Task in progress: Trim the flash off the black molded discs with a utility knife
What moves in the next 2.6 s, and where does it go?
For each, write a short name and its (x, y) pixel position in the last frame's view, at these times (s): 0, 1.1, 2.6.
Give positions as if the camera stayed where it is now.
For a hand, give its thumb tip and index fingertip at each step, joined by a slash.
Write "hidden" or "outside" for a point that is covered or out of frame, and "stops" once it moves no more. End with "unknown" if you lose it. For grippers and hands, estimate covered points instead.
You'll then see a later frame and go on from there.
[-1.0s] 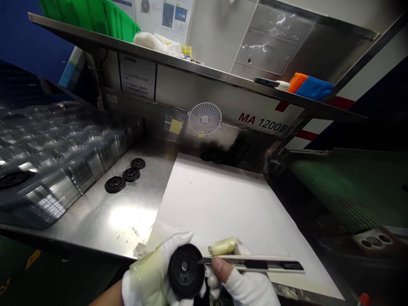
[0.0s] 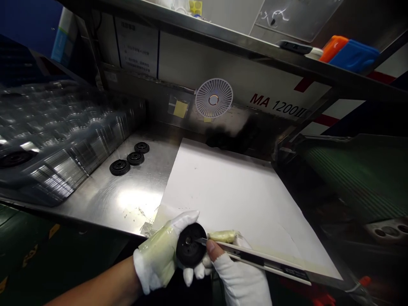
left hand: (193, 210)/(209, 259) (195, 213)/(210, 262) (207, 243)/(206, 235)
right hand: (207, 234)/(210, 252) (207, 232)/(206, 249) (218, 245)/(218, 249)

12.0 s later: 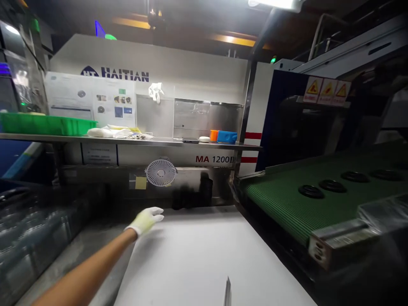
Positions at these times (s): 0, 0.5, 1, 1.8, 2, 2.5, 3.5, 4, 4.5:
utility knife: hidden hidden (233, 289) outside outside outside outside outside outside
black molded disc: hidden (183, 206) (153, 237) outside outside outside (143, 305) outside outside
left hand: (162, 214)/(162, 209) (183, 204)/(182, 202) (157, 223)/(161, 225) (132, 286)/(134, 281) (143, 282)/(141, 273) (143, 283)/(150, 266) (146, 274)/(146, 264) (148, 280)/(147, 270) (144, 278)/(145, 273)

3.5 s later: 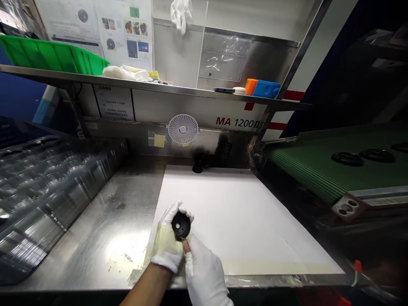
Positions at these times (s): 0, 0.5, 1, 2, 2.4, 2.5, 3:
utility knife: (184, 241) (186, 242) (187, 240) (148, 216) (153, 226) (162, 225) (174, 240)
black molded disc: (181, 225) (180, 230) (180, 231) (132, 210) (140, 214) (146, 218) (168, 223)
left hand: (181, 206)/(179, 200) (182, 210)/(180, 204) (180, 209)/(180, 206) (134, 190)/(142, 187) (140, 195)/(149, 187) (147, 199)/(155, 192) (165, 200)/(169, 192)
right hand: (190, 243)/(186, 250) (191, 245)/(186, 249) (191, 246)/(186, 251) (149, 220)/(147, 224) (155, 228)/(154, 237) (166, 228)/(165, 237) (181, 242)/(175, 249)

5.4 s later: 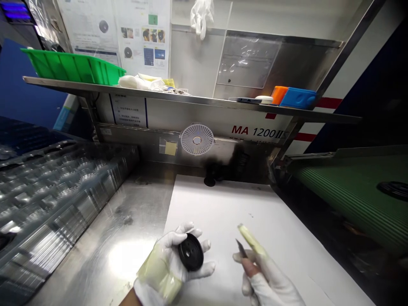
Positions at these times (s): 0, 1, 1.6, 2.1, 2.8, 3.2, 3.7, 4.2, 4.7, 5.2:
utility knife: (246, 258) hidden outside outside (261, 305) outside outside outside outside hidden
black molded disc: (191, 252) (196, 285) (201, 300) (200, 300) (199, 303) (203, 301) (203, 304) (208, 293) stops
left hand: (188, 231)/(192, 223) (196, 245)/(209, 264) (201, 257)/(220, 301) (199, 257)/outside (196, 256)/outside (199, 254)/(218, 303) (199, 254)/(225, 294) (221, 284)/(216, 274) (221, 286)/(214, 279) (218, 287)/(210, 277)

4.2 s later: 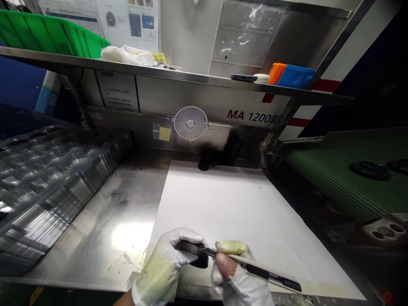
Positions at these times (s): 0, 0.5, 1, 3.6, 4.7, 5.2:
utility knife: (251, 268) (246, 272) hidden (193, 240) (192, 244) (183, 249)
black molded disc: (192, 253) (192, 255) (191, 254) (136, 169) stops
black molded disc: (203, 166) (203, 166) (203, 166) (180, 251) (182, 241) (180, 242)
left hand: (206, 248)/(202, 240) (205, 248)/(200, 244) (203, 249)/(196, 243) (184, 216)/(184, 218) (184, 216)/(187, 206) (181, 213)/(180, 207)
right hand: (220, 248)/(221, 246) (216, 253)/(216, 253) unknown

